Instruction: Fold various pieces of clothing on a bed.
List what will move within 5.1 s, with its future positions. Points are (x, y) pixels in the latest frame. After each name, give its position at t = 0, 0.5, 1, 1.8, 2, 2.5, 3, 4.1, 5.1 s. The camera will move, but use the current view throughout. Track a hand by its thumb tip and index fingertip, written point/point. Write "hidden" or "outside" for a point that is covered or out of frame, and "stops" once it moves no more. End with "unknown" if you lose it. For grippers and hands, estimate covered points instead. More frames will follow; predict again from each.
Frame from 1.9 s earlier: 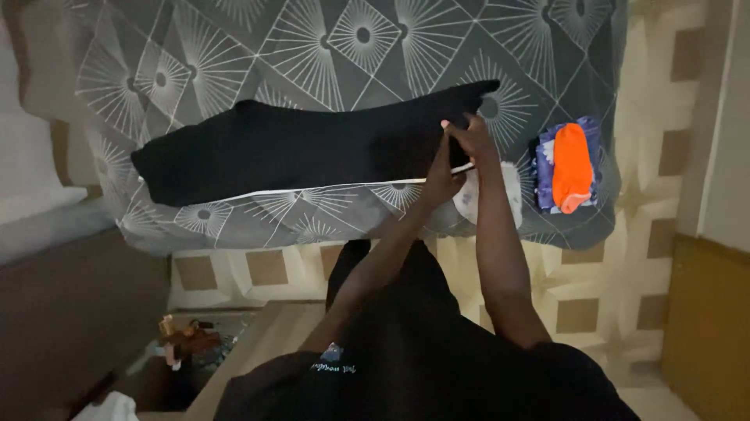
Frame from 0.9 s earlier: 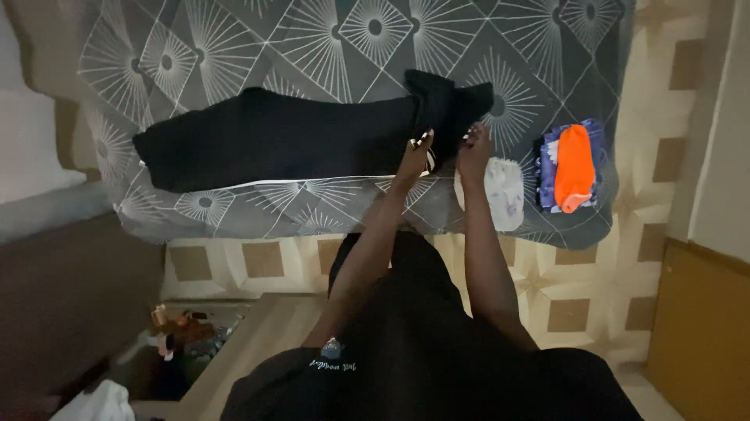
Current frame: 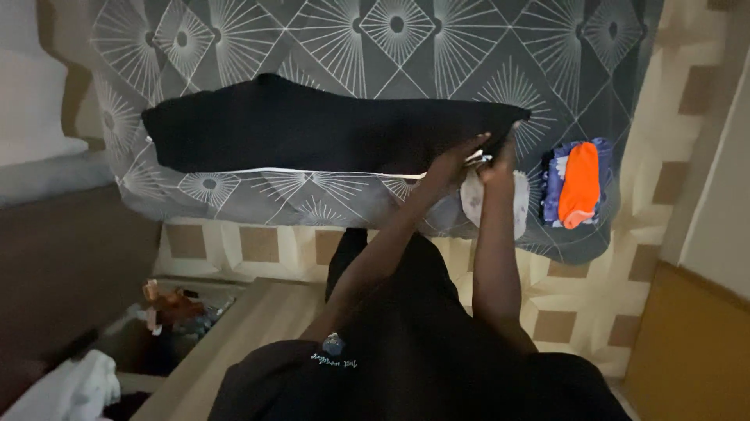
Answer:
black pants with white side stripes: (328, 132) (306, 134) (270, 135) (261, 124) (269, 121) (259, 117) (253, 118) (258, 127) (264, 128)
left hand: (470, 166)/(488, 133) (423, 163)/(422, 142) (303, 159)/(309, 152) (202, 153)/(176, 158) (210, 134)/(195, 135) (180, 146)/(178, 145) (179, 157)/(169, 146) (171, 123)/(169, 128) (353, 112)/(348, 101)
right hand: (519, 122)/(496, 119) (455, 83)/(457, 80) (321, 78)/(335, 74) (335, 148)/(346, 141) (350, 147)/(359, 144) (342, 120)/(350, 110) (283, 104)/(286, 94) (295, 156)/(324, 136) (357, 175)/(350, 184)

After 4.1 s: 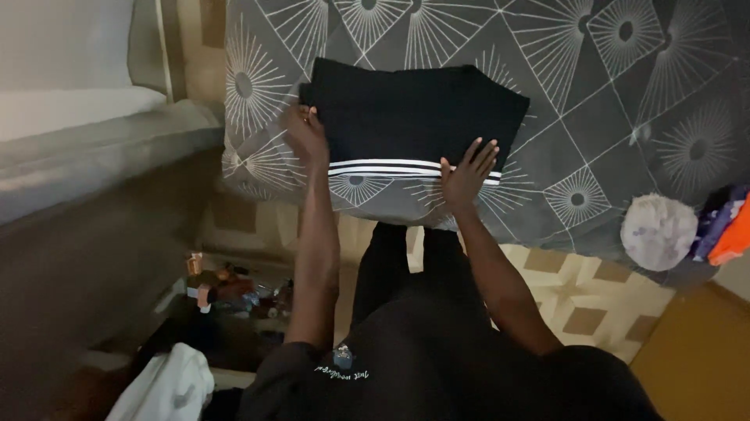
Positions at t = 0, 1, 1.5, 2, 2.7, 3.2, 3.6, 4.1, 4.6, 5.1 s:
black pants with white side stripes: (410, 119) (411, 118) (418, 116) (411, 115) (408, 117) (405, 121) (402, 118) (403, 125) (385, 130) (376, 129)
left hand: (313, 106)/(307, 111) (516, 109)/(512, 95) (526, 97)/(525, 89) (526, 92)/(524, 90) (523, 92)/(519, 92) (516, 77)/(509, 72) (516, 79)/(507, 75) (479, 150)/(487, 121) (345, 139)/(311, 121) (430, 184)/(418, 138)
right hand: (442, 154)/(482, 136) (497, 178)/(490, 188) (493, 175)/(491, 183) (479, 169)/(479, 177) (477, 163)/(475, 168) (484, 203)/(476, 204) (487, 163)/(486, 175) (485, 168)/(494, 165) (474, 158)/(481, 160) (460, 148)/(474, 138)

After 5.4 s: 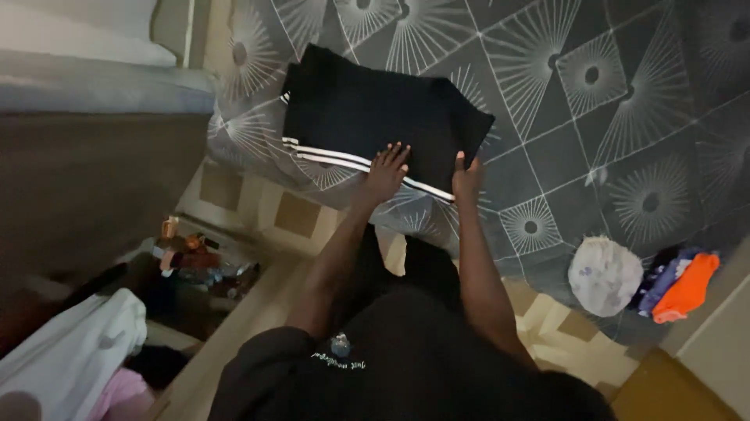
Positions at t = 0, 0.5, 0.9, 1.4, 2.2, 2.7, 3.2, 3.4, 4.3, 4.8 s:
black pants with white side stripes: (384, 119) (336, 95) (329, 90) (326, 94) (356, 114) (474, 185) (621, 253) (668, 261) outside outside
left hand: (409, 170)/(408, 146) (328, 104)/(356, 96) (292, 90)/(275, 73) (302, 95)/(272, 66) (324, 113)/(323, 97) (455, 177)/(458, 145) (603, 236)/(603, 210) (653, 249)/(649, 217) outside outside
right hand: (459, 149)/(467, 150) (354, 123)/(367, 112) (299, 114)/(318, 91) (343, 115)/(373, 106) (373, 137)/(392, 134) (486, 216)/(495, 210) (625, 291)/(635, 286) (676, 298)/(694, 296) outside outside

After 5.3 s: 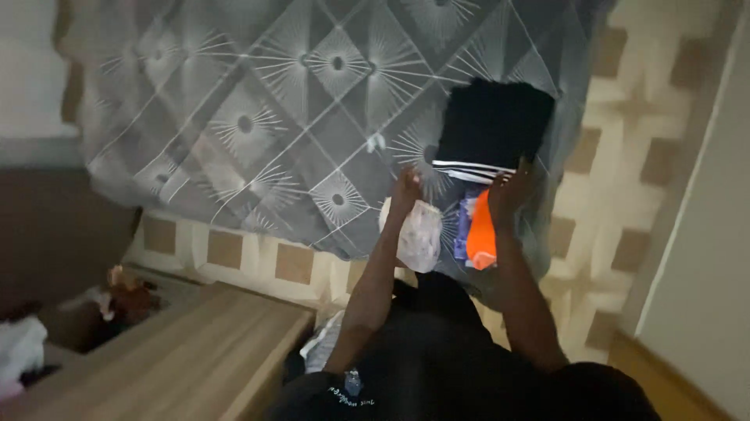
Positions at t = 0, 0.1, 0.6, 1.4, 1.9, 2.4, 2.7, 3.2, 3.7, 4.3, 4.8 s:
leopard-print bonnet with black ties: outside outside outside outside outside outside outside outside outside outside (479, 232)
left hand: (417, 174)/(412, 162) (396, 188)/(394, 179) (338, 309)/(329, 300) outside/(305, 420) outside outside outside outside outside outside outside
right hand: (498, 171)/(523, 154) (470, 179)/(487, 162) (367, 292)/(368, 285) (344, 368)/(339, 369) (332, 380)/(324, 380) (320, 389)/(319, 394) (311, 403)/(306, 400) (322, 391)/(317, 395) (345, 384)/(342, 375) (374, 319)/(376, 296) (390, 267)/(405, 217)

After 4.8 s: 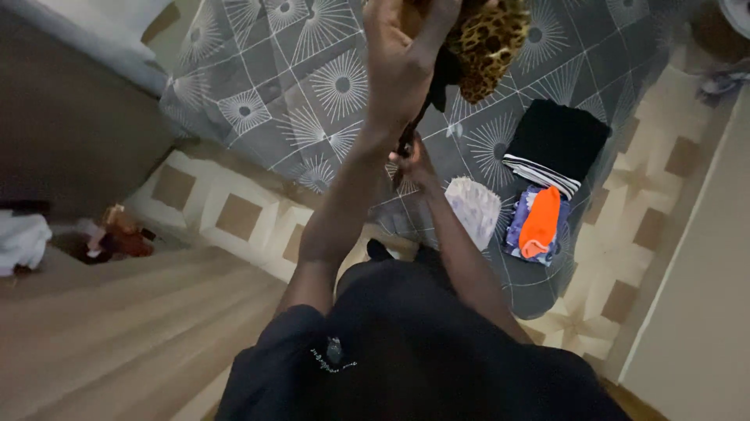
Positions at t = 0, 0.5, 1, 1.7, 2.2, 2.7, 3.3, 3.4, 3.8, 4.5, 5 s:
leopard-print bonnet with black ties: (480, 44) (393, 10) (397, 86) (394, 97) (390, 88) (385, 100) (396, 111) (397, 108) (413, 93) (386, 91) (387, 93)
left hand: (448, 4)/outside outside (357, 73)/(353, 76) (410, 121)/(400, 125) (381, 101)/(376, 110) (373, 81)/(368, 75) (370, 78)/(359, 72) (362, 73)/(352, 65) (363, 79)/(361, 74) (347, 84)/(346, 91) (344, 74)/(348, 83)
right hand: (389, 154)/(409, 123) (423, 107)/(421, 116) (434, 99)/(434, 112) (405, 144)/(407, 163) (397, 98)/(419, 94) (410, 84)/(415, 76) (430, 103)/(438, 97) (446, 100)/(447, 94) (451, 69)/(452, 43) (422, 159)/(429, 129) (405, 152)/(406, 153)

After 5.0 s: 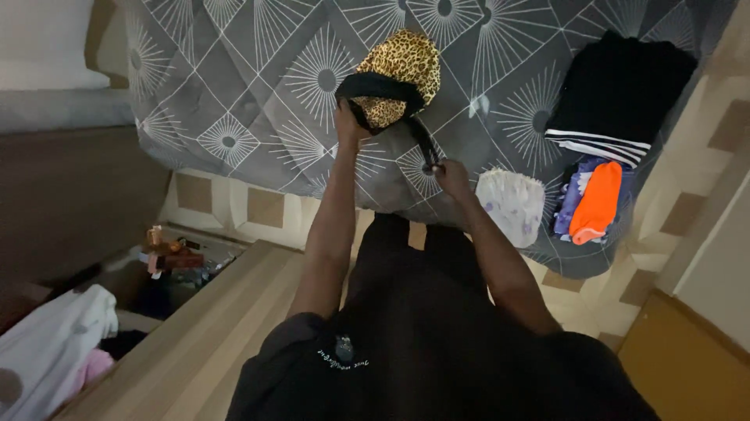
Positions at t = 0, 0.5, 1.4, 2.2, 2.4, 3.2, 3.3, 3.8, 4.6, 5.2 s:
leopard-print bonnet with black ties: (394, 80) (394, 74) (406, 86) (395, 106) (398, 129) (402, 133) (403, 123) (423, 140) (415, 136) (414, 152)
left hand: (344, 97)/(350, 99) (355, 101)/(350, 87) (382, 129)/(371, 116) (341, 103)/(343, 102) (337, 104)/(333, 103) (347, 106)/(345, 107) (340, 100)/(339, 99) (360, 117)/(360, 127) (370, 122)/(369, 111) (372, 158)/(362, 139)
right hand: (436, 165)/(436, 164) (494, 125)/(494, 127) (416, 80)/(422, 85) (428, 134)/(439, 110) (445, 145)/(443, 123) (439, 147)/(454, 142) (446, 132)/(455, 125) (467, 130)/(483, 129) (465, 127)/(465, 124) (451, 171)/(460, 164)

